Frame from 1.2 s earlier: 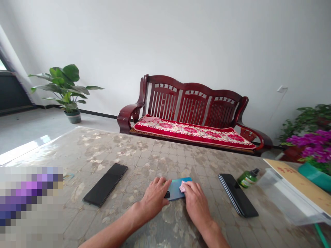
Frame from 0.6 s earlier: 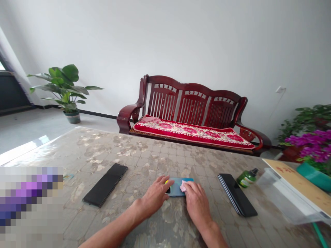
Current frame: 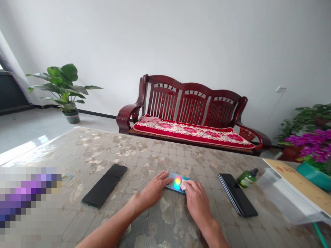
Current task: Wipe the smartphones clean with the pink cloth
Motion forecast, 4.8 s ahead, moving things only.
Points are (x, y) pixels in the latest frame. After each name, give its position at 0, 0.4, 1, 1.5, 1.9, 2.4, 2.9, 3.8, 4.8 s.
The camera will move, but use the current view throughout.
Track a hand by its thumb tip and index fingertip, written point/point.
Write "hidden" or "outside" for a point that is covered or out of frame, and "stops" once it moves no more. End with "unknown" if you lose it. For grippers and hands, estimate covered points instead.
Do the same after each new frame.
iridescent blue smartphone: (178, 183) (179, 180) (179, 180) (181, 181) (180, 181) (182, 182) (182, 183) (173, 204) (179, 205)
small pink cloth: (184, 185) (181, 187) (186, 187) (188, 186) (184, 186) (194, 190) (191, 188) (177, 183) (180, 199)
left hand: (159, 188)/(173, 180) (162, 183)/(173, 175) (169, 182)/(173, 172) (170, 186)/(174, 174) (171, 186)/(173, 170) (172, 188)/(173, 171) (172, 191)/(173, 172) (168, 231)/(170, 203) (177, 233)/(182, 222)
right hand: (188, 188)/(182, 185) (186, 191)/(178, 185) (191, 191)/(182, 187) (193, 188)/(184, 185) (188, 189)/(180, 184) (199, 193)/(190, 189) (196, 189)/(187, 186) (181, 185)/(173, 181) (184, 200)/(176, 198)

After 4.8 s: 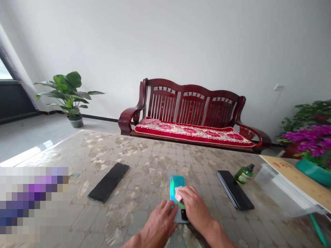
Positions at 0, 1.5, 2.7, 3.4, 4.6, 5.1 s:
small pink cloth: (178, 194) (187, 200) (178, 209) (179, 207) (194, 190) (195, 179)
left hand: (176, 225)/(181, 215) (172, 197)/(179, 183) (165, 218)/(166, 192) (166, 215)/(167, 193) (177, 212)/(175, 193) (184, 200)/(182, 200)
right hand: (183, 195)/(175, 193) (191, 202)/(183, 202) (180, 213)/(173, 205) (183, 213)/(176, 205) (197, 192)/(191, 188) (202, 185)/(194, 177)

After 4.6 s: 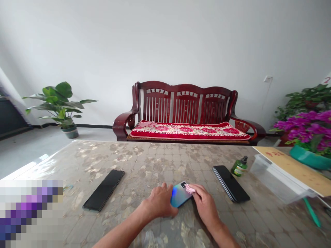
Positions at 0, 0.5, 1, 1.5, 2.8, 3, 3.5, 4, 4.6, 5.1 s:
iridescent blue smartphone: (178, 196) (176, 198) (170, 196) (169, 198) (170, 191) (169, 191) (171, 196) (169, 200) (168, 201) (167, 212)
small pink cloth: (190, 189) (189, 178) (176, 176) (175, 172) (185, 168) (184, 169) (181, 169) (175, 175) (169, 194) (166, 217)
left hand: (175, 213)/(172, 194) (180, 200)/(179, 200) (171, 194)/(175, 195) (168, 206)/(176, 196) (168, 190)/(179, 193) (167, 187)/(178, 193) (171, 177)/(174, 177) (165, 178)/(168, 177) (162, 180)/(165, 177) (162, 196)/(180, 191)
right hand: (193, 190)/(188, 187) (196, 182)/(188, 175) (181, 181)/(173, 173) (181, 178)/(175, 170) (186, 170)/(183, 166) (185, 171)/(182, 166) (182, 170)/(179, 167) (177, 175)/(172, 174) (172, 197)/(166, 195) (169, 219)/(162, 220)

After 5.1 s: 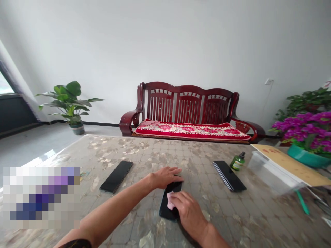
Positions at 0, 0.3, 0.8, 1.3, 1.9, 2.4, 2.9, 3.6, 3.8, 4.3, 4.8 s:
iridescent blue smartphone: (171, 198) (176, 189) (175, 183) (174, 175) (174, 172) (174, 172) (175, 171) (178, 165) (184, 161) stops
small pink cloth: (171, 200) (183, 189) (188, 186) (190, 170) (186, 163) (187, 162) (189, 163) (193, 164) (194, 157) (197, 157) (191, 156)
left hand: (167, 184)/(183, 181) (163, 184)/(173, 174) (163, 190)/(169, 180) (167, 176)/(167, 177) (168, 173)/(168, 175) (167, 172)/(166, 173) (169, 169)/(168, 171) (186, 163)/(184, 166) (188, 161)/(187, 161) (184, 158)/(184, 159) (185, 161)/(184, 161)
right hand: (174, 201)/(168, 201) (187, 191)/(180, 190) (194, 190)/(186, 186) (194, 173)/(187, 167) (188, 167)/(182, 161) (189, 165)/(183, 160) (194, 165)/(189, 160) (194, 167)/(190, 162) (198, 162)/(195, 154) (199, 159)/(197, 154) (194, 161)/(192, 152)

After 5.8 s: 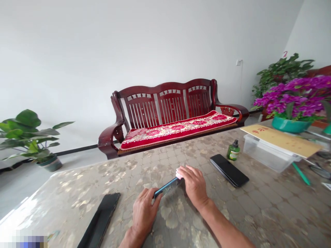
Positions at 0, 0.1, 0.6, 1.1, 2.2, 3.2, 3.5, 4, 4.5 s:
iridescent blue smartphone: (166, 187) (166, 187) (168, 185) (168, 185) (168, 187) (174, 191) (176, 194) (178, 196) (181, 200)
small pink cloth: (179, 174) (178, 175) (183, 169) (183, 169) (174, 178) (182, 170) (184, 171) (180, 173) (173, 179)
left hand: (160, 193)/(159, 193) (159, 193)/(159, 193) (158, 193)/(159, 192) (159, 192)/(159, 192) (164, 194)/(163, 194) (169, 201)/(170, 197) (168, 211)/(178, 199) (176, 214)/(183, 201) (185, 222)/(188, 215)
right hand: (182, 176)/(176, 172) (180, 178)/(174, 173) (188, 172)/(183, 168) (187, 172)/(182, 166) (178, 179)/(171, 175) (186, 172)/(180, 167) (186, 172)/(182, 168) (184, 174)/(178, 170) (178, 177)/(171, 176)

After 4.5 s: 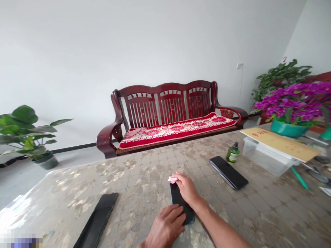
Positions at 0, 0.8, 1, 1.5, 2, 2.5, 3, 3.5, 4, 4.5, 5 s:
small pink cloth: (173, 180) (179, 189) (179, 178) (177, 184) (172, 183) (171, 184) (174, 187) (174, 188) (177, 190) (179, 189) (182, 186)
left hand: (183, 224)/(187, 217) (182, 225)/(182, 206) stops
right hand: (177, 178)/(171, 177) (182, 189)/(174, 187) (182, 180)/(176, 178) (181, 187)/(174, 184) (177, 186)/(169, 185) (176, 186)/(169, 187) (177, 189)/(173, 192) (177, 190)/(173, 192) (180, 191)/(175, 194) (184, 188)/(177, 191) (187, 187)/(180, 188)

